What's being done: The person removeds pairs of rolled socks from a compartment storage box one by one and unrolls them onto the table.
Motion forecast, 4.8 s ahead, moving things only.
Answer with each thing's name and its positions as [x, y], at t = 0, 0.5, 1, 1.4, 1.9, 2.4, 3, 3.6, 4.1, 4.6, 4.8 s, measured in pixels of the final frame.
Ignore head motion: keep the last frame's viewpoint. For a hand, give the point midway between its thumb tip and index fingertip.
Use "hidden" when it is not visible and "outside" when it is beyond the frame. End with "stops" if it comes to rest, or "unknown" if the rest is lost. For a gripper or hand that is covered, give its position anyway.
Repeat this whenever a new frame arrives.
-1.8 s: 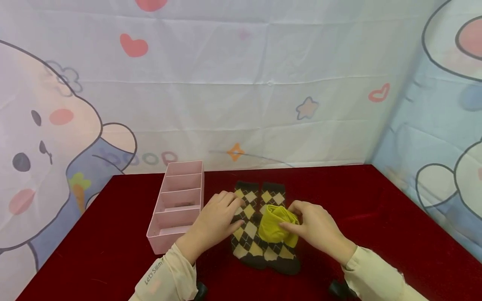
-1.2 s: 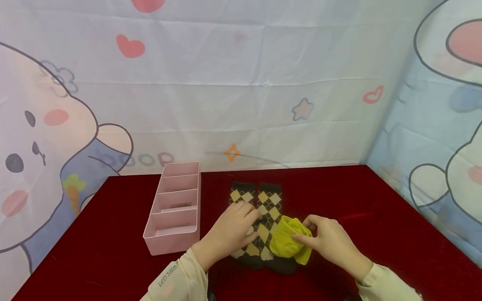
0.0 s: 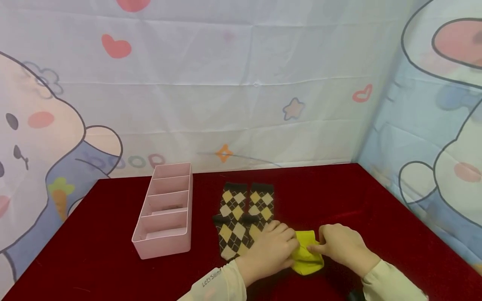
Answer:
yellow sock with bear design: [307, 253] [305, 258] [306, 256] [304, 253] [303, 249] [302, 247] [303, 246] [303, 245] [302, 242] stops
left hand: [289, 249] [286, 239] [290, 249] [288, 257] stops
right hand: [309, 243] [289, 241] [291, 238] [289, 230] [291, 219] [294, 218] [294, 218] [294, 216] [298, 209] [296, 204] [294, 201]

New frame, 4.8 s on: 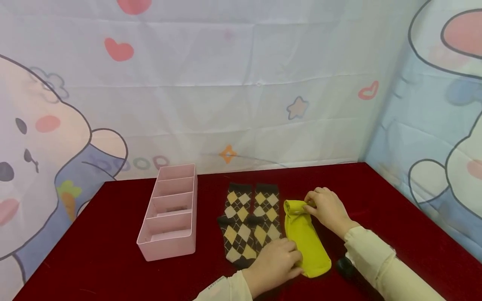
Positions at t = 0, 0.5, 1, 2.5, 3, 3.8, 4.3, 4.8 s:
yellow sock with bear design: [307, 241] [306, 238] [305, 237] [305, 234] stops
right hand: [300, 202] [298, 198] [294, 197] [299, 191] [299, 188] [296, 187] [294, 189] [292, 191]

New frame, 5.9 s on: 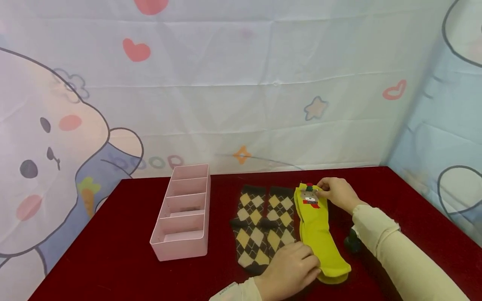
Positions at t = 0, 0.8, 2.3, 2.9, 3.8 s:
yellow sock with bear design: [319, 232] [327, 230] [347, 234] [345, 238] [346, 239]
left hand: [313, 262] [316, 256] [341, 262] [339, 265] [339, 267]
right hand: [311, 189] [319, 187] [331, 191] [333, 193] [337, 195]

